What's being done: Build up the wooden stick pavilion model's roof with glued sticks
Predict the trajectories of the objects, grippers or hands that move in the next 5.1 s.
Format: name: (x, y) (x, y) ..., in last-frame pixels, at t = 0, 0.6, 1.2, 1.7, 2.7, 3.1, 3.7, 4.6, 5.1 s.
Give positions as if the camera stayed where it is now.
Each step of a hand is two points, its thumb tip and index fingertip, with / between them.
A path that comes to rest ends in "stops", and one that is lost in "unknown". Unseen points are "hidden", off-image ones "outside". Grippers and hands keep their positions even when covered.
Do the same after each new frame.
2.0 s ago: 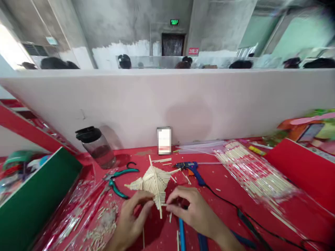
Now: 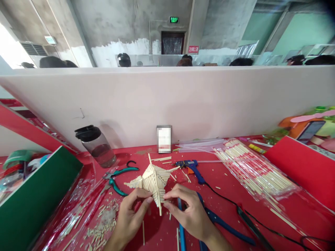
short wooden stick: (163, 202) (161, 203) (157, 204) stops
left hand: (149, 197)/(151, 199) (148, 197)/(148, 199) (145, 194)/(144, 196) (144, 194)/(144, 197) (157, 215)/(160, 217) (154, 211)/(155, 217) (155, 209)/(158, 211) stops
right hand: (166, 203)/(164, 202) (162, 204)/(164, 207) (157, 206)/(160, 208) (158, 207)/(158, 206) (158, 210)/(158, 206) (155, 212)/(160, 210) (156, 208)/(162, 204) (164, 199)/(166, 204) (167, 216)/(169, 209)

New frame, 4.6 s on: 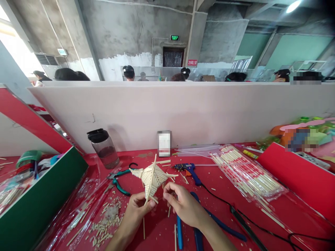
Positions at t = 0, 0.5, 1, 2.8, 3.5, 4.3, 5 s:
light blue marker pen: (180, 229) (180, 229) (180, 229) (180, 229) (180, 229) (177, 206) (177, 205)
left hand: (156, 201)/(155, 206) (157, 201)/(156, 206) (157, 201)/(158, 203) (156, 199)/(153, 199) stops
right hand: (164, 194)/(166, 199) (166, 209)/(168, 203) (161, 207)/(158, 209) (99, 235)/(101, 235) outside (182, 215)/(178, 192) (176, 201)/(173, 199)

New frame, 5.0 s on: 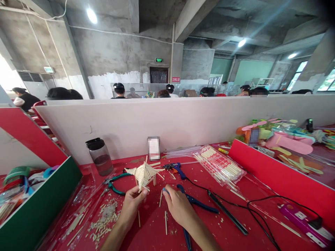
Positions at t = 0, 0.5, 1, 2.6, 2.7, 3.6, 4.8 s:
light blue marker pen: (165, 192) (168, 197) (177, 194) (171, 191) (170, 189) (164, 170) (160, 178)
right hand: (165, 191)/(163, 192) (171, 209)/(171, 190) (183, 202)/(171, 195) (183, 198)/(172, 215) unknown

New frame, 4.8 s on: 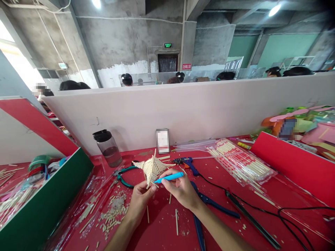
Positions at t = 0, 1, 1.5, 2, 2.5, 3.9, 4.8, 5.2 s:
short wooden stick: (155, 185) (155, 185) (155, 185) (155, 185) (155, 185) (161, 211) (156, 208) (156, 210)
light blue marker pen: (170, 178) (170, 178) (170, 178) (179, 169) (187, 177) (181, 212) (180, 206) (180, 211)
left hand: (157, 187)/(157, 189) (157, 186)/(157, 189) (157, 186)/(157, 189) (157, 186)/(157, 189) (157, 187)/(157, 190) (163, 217)/(162, 217) (157, 213)/(156, 214) (159, 216)/(158, 214)
right hand: (162, 180)/(161, 181) (162, 181)/(160, 182) (162, 181)/(160, 181) (171, 171)/(169, 173) (182, 180)/(175, 181) (168, 212)/(168, 205) (177, 201)/(171, 199) (175, 211)/(169, 202)

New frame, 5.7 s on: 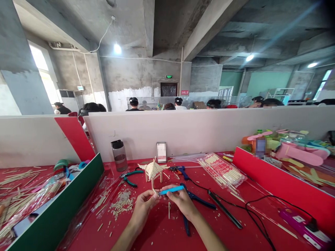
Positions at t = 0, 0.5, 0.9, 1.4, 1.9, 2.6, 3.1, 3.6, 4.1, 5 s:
dark blue long-handled cutter: (191, 196) (191, 196) (191, 196) (191, 196) (191, 196) (191, 196) (191, 196) (185, 194) (185, 195) (161, 203)
left hand: (158, 195)/(157, 197) (157, 193)/(155, 197) (158, 194)/(156, 199) (157, 193)/(156, 197) (159, 194)/(159, 197) (159, 194)/(160, 196) (155, 197)/(157, 200) (151, 195)/(153, 200) (152, 194)/(154, 198) (151, 192)/(151, 198)
right hand: (167, 192)/(163, 190) (173, 191)/(171, 190) (173, 192)/(171, 191) (170, 193)/(170, 186) (161, 199)/(159, 201) (161, 195)/(161, 203) (164, 198)/(163, 204) (179, 197)/(185, 184) (185, 199)/(185, 189) (162, 209)/(158, 198)

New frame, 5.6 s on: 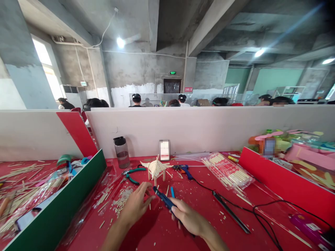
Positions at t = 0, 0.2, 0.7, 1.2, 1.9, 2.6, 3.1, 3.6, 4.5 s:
short wooden stick: (157, 190) (156, 194) (155, 196) (154, 197) (152, 198) (152, 199) (151, 198) (148, 201) (156, 204)
dark blue long-handled cutter: (166, 201) (165, 205) (164, 205) (162, 206) (159, 207) (156, 207) (155, 207) (154, 203) (171, 194)
left hand: (154, 195)/(154, 190) (154, 202)/(158, 190) (153, 203)/(157, 193) (152, 204)/(156, 194) (150, 204)/(154, 195) (148, 204)/(154, 198) (147, 204)/(152, 200) (146, 200)/(149, 192) (148, 190)/(149, 194)
right hand: (171, 208)/(164, 203) (173, 212)/(165, 212) (171, 210)/(163, 212) (168, 209)/(165, 216) (166, 210)/(167, 218) (165, 210)/(167, 220) (164, 209)/(166, 220) (161, 203)/(164, 216) (175, 194)/(178, 201)

